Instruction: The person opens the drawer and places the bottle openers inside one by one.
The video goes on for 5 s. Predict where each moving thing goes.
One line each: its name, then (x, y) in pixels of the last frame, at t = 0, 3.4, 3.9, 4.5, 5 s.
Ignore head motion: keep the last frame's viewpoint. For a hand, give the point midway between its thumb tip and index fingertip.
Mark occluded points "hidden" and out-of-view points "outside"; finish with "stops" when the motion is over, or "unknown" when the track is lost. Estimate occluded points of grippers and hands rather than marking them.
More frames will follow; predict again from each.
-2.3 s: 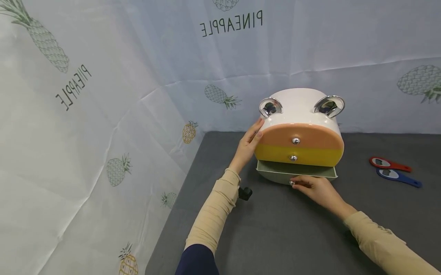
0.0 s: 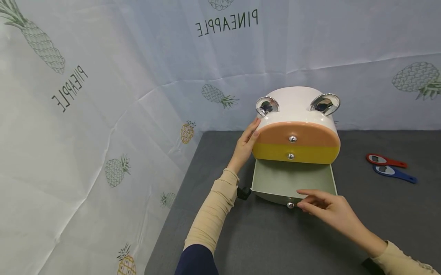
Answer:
blue bottle opener: (394, 173) hidden hidden (347, 167) (314, 168)

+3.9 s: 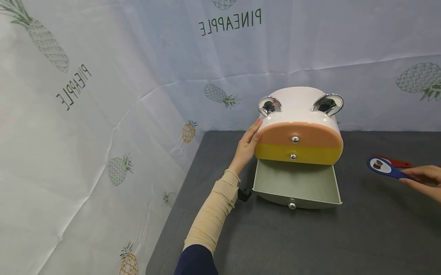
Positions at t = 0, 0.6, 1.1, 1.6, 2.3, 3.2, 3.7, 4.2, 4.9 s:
blue bottle opener: hidden (350, 168) (317, 168) (296, 170) (284, 176) (287, 189) stops

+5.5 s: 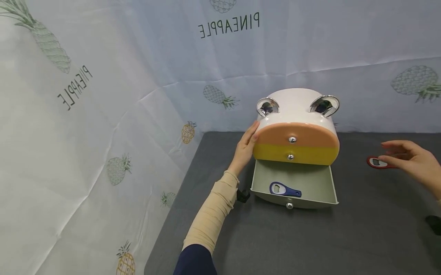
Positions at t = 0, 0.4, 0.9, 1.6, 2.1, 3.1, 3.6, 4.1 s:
red bottle opener: (385, 163) (385, 163) (386, 167) (387, 168) (383, 162) (356, 162) (308, 174) (289, 176)
right hand: (385, 150) (397, 157) (405, 166) (403, 174) (393, 167) (370, 169) (324, 180) (300, 181)

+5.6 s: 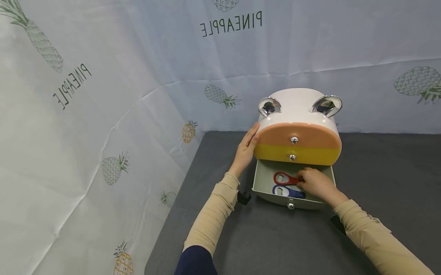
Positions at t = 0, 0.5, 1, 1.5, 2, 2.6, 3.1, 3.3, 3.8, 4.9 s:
pale green drawer: (294, 187) (294, 187) (294, 187) (294, 187) (294, 187) (294, 186) (293, 179) (294, 176) (294, 170) (292, 165)
right hand: (298, 184) (298, 183) (295, 188) (296, 210) (294, 209) (294, 208) (291, 195) (292, 190) (293, 182) (293, 174)

